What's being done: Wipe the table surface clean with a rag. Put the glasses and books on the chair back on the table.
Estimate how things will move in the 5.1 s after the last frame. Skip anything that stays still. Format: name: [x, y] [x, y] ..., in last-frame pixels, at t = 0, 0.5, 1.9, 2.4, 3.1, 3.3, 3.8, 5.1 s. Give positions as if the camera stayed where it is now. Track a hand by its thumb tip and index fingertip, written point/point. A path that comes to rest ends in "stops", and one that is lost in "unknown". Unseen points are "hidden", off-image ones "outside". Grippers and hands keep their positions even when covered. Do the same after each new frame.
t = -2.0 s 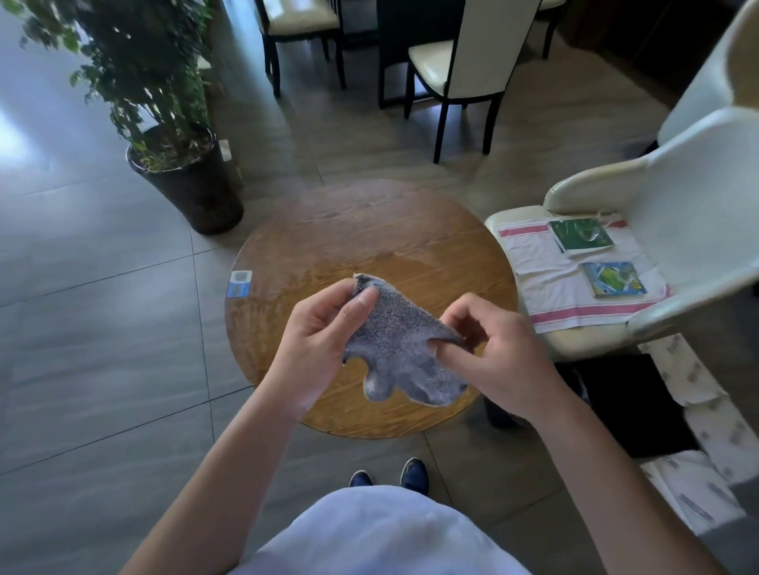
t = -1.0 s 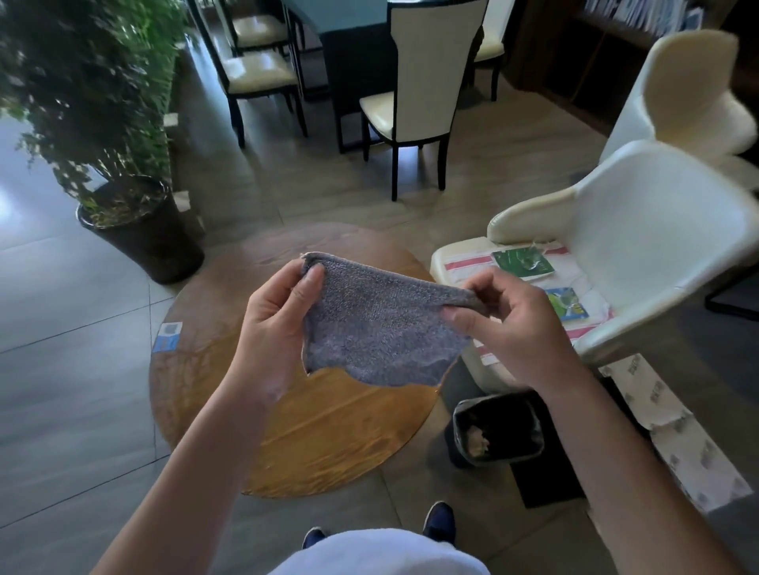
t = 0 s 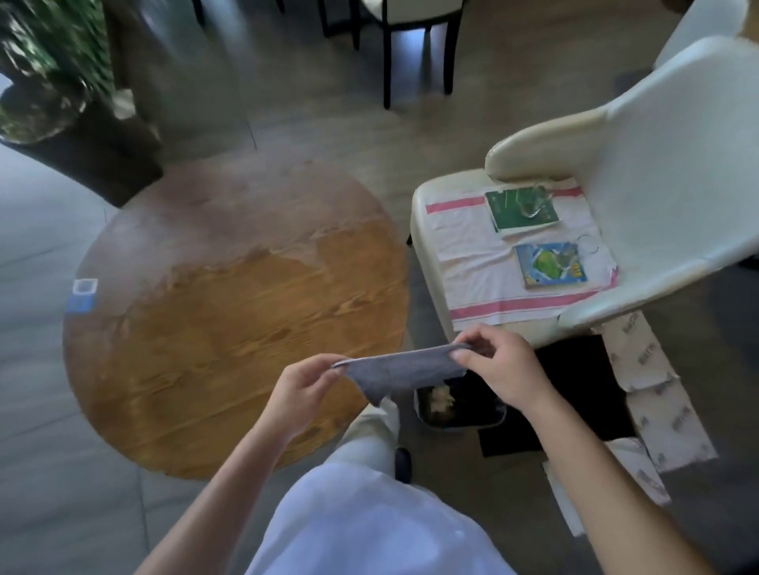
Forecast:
gray square rag: [401, 371] [361, 297] [345, 240] stops
left hand: [341, 370]/[353, 368] [312, 284]/[316, 284] [300, 211]/[291, 203] [311, 204]/[296, 188] [550, 228]/[541, 180] [608, 217]/[606, 166] [601, 184]/[603, 145] [555, 193]/[562, 176]
right hand: [456, 355]/[457, 350] [391, 266]/[395, 263] [370, 187]/[372, 184] [417, 197]/[419, 179] [730, 314]/[756, 281] outside [754, 284]/outside [570, 240]/[594, 229]

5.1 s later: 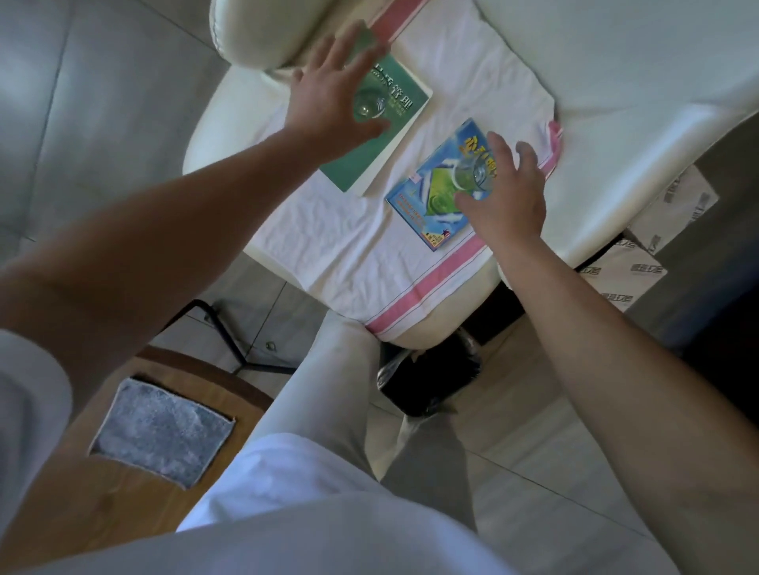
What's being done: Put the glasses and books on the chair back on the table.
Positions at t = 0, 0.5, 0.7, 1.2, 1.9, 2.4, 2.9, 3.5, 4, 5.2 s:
clear drinking glass: [369, 97] [378, 107] [371, 118] [376, 202] outside hidden hidden outside outside outside
clear drinking glass: [477, 174] [475, 178] [477, 183] [527, 276] outside hidden hidden outside outside outside
left hand: [388, 125]/[379, 50] [378, 130]/[388, 97] [375, 137]/[381, 105] [391, 246]/[398, 195] outside unknown
right hand: [460, 198]/[493, 137] [478, 196]/[483, 159] [482, 202]/[492, 167] [524, 313]/[549, 266] outside unknown

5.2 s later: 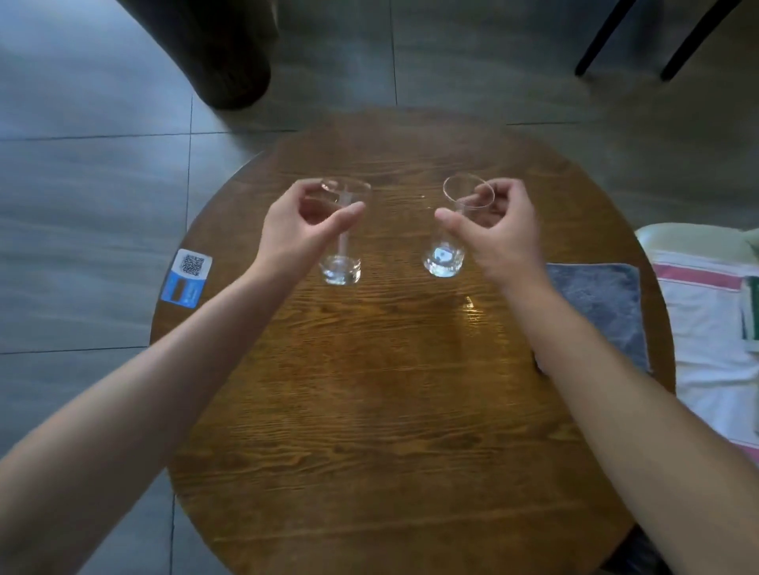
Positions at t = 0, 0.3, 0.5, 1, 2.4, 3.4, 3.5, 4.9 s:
clear drinking glass: [343, 232] [358, 180] [357, 179] [361, 184] [360, 191] stops
clear drinking glass: [455, 226] [440, 181] [436, 181] [428, 189] [422, 196] [422, 196] [422, 196] hidden
left hand: [364, 205]/[338, 191] [377, 180]/[341, 150] [371, 189]/[336, 157] [375, 197]/[344, 158] [314, 221]/[280, 176] outside outside outside
right hand: [437, 213]/[475, 193] [421, 178]/[457, 152] [415, 186]/[449, 155] [406, 193]/[440, 161] [397, 223]/[429, 165] outside outside outside

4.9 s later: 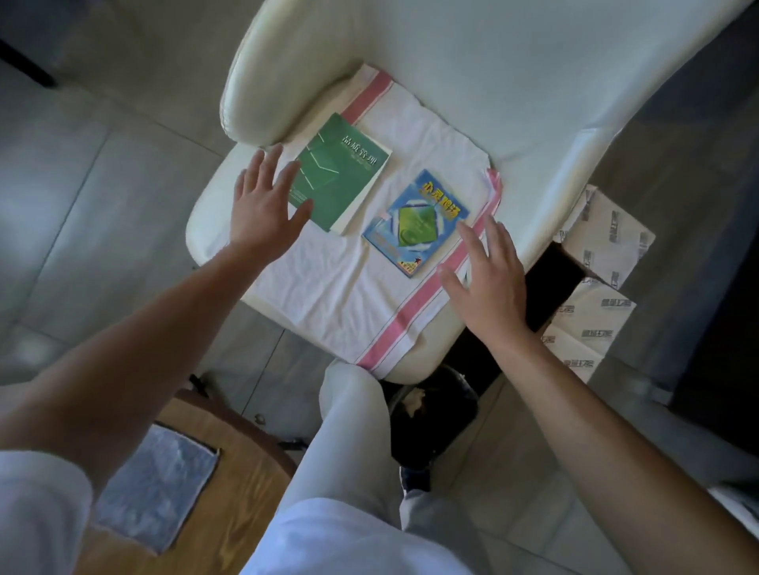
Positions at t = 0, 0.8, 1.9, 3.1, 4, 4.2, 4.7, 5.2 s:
green book: [337, 173] [337, 169] [345, 172] [355, 208] outside outside outside outside
blue book: [415, 223] [416, 219] [419, 209] [491, 248] outside outside outside outside
left hand: [309, 199]/[293, 165] [309, 183]/[296, 147] [328, 173]/[313, 169] [331, 241]/[318, 218] outside outside outside outside
right hand: [444, 264]/[465, 224] [418, 237]/[450, 226] [417, 225]/[423, 226] [522, 266]/[525, 241] unknown

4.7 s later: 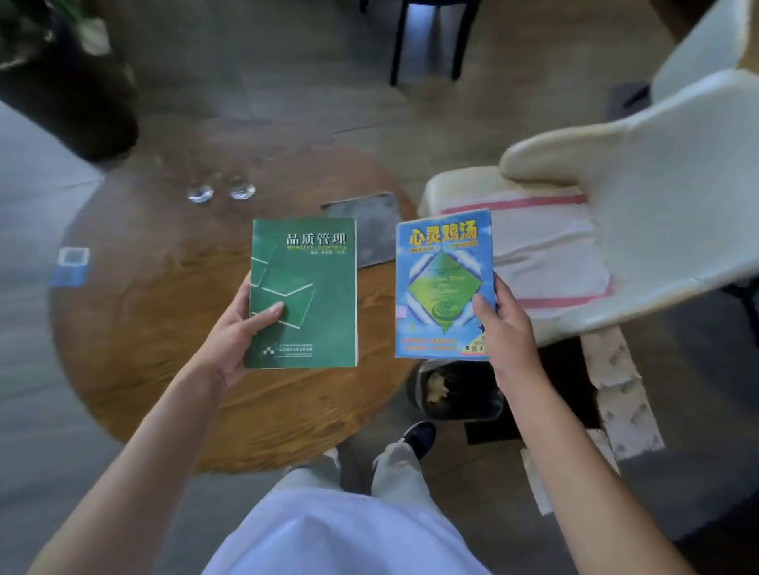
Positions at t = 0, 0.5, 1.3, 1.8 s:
green book: [302, 293] [153, 294] [178, 263] [181, 265]
blue book: [445, 286] [288, 264] [261, 244] [265, 247]
left hand: [283, 313]/[272, 269] [140, 314]/[116, 286] [167, 285]/[140, 262] [178, 282]/[151, 261]
right hand: [476, 299]/[474, 271] [313, 272]/[301, 252] [280, 250]/[284, 234] [271, 274]/[283, 240]

